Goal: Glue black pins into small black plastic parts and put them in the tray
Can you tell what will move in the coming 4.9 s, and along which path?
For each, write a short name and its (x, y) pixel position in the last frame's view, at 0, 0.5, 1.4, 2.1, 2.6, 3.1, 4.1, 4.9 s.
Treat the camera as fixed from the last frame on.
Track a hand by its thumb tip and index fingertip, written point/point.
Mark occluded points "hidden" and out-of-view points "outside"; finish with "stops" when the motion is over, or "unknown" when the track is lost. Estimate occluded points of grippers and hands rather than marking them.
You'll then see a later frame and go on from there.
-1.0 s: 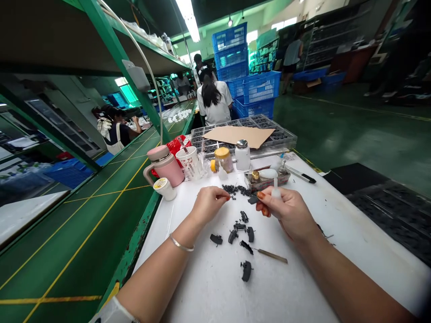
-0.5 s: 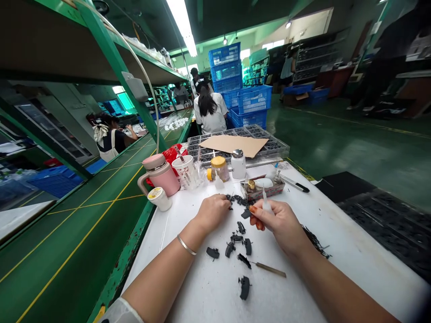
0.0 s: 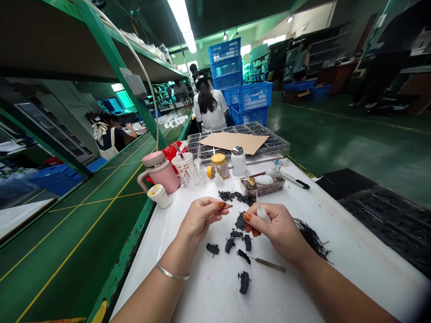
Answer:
small white glue bottle: (262, 214) (257, 222) (254, 226) (253, 226) (253, 225) (253, 225) (249, 233) (245, 238)
small black plastic part: (241, 222) (235, 230) (232, 232) (232, 234) (232, 234) (232, 234) (234, 255) (230, 260)
tiny black pin: (230, 206) (228, 219) (229, 222) (229, 224) (229, 225) (229, 224) (228, 246) (225, 251)
left hand: (225, 203)/(223, 205) (228, 218)/(227, 214) (230, 218)/(230, 222) (231, 221)/(230, 222) (231, 222)/(230, 220) (232, 223)/(229, 221) (228, 246)/(227, 239) (228, 252)/(230, 232)
right hand: (242, 213)/(247, 228) (237, 222)/(243, 237) (233, 227)/(242, 242) (233, 225)/(243, 242) (233, 228)/(243, 242) (232, 229)/(243, 242) (233, 254)/(244, 259) (227, 255)/(239, 263)

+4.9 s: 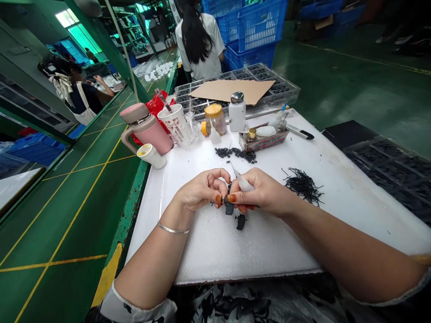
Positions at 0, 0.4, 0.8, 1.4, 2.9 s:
small white glue bottle: (244, 185) (250, 171) (255, 167) (252, 170) (273, 162)
small black plastic part: (229, 205) (230, 189) (233, 175) (228, 172) hidden
tiny black pin: (223, 199) (226, 181) hidden hidden hidden
left hand: (227, 199)/(228, 183) (228, 178)/(223, 176) (234, 179)/(230, 165) (235, 179)/(229, 162) (205, 174)/(211, 167)
right hand: (226, 201)/(238, 207) (232, 181)/(238, 190) (233, 170)/(238, 179) (228, 171)/(235, 181) (204, 208)/(209, 189)

